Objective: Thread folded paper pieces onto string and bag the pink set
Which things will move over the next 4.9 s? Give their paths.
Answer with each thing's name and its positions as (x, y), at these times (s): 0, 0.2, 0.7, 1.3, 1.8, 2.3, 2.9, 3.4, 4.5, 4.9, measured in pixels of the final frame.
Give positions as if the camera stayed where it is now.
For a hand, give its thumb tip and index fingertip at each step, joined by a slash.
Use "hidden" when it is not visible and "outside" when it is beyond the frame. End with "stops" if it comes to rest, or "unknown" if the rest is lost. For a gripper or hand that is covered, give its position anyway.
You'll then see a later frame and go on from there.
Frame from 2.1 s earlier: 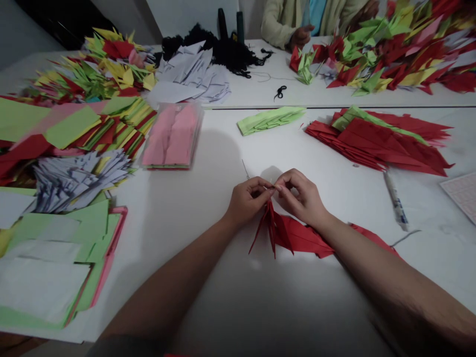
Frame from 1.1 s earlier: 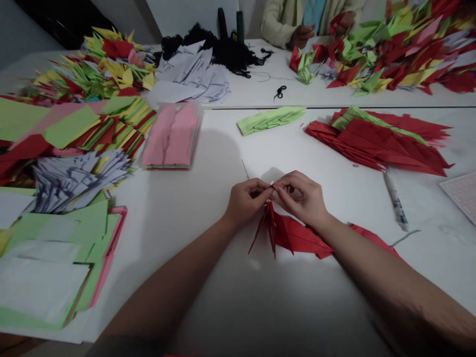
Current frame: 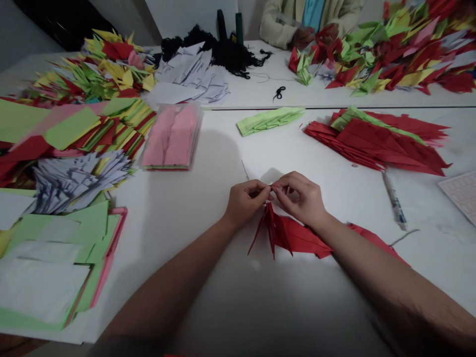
left hand: (273, 190)/(272, 197) (269, 188)/(269, 194) (269, 186)/(269, 191) (276, 192)/(274, 183) (275, 189)/(275, 190) (276, 193)/(275, 189) (273, 186)/(271, 189) (273, 186)/(271, 193) (268, 184)/(266, 185) (268, 184)/(265, 188)
right hand: (277, 192)/(273, 190) (277, 191)/(274, 191) (277, 189)/(272, 186) (291, 178)/(288, 181) (282, 184)/(282, 186) (279, 189)/(277, 189) (279, 189)/(282, 189) (279, 189)/(272, 186) (279, 187)/(278, 189) (277, 190)/(273, 188)

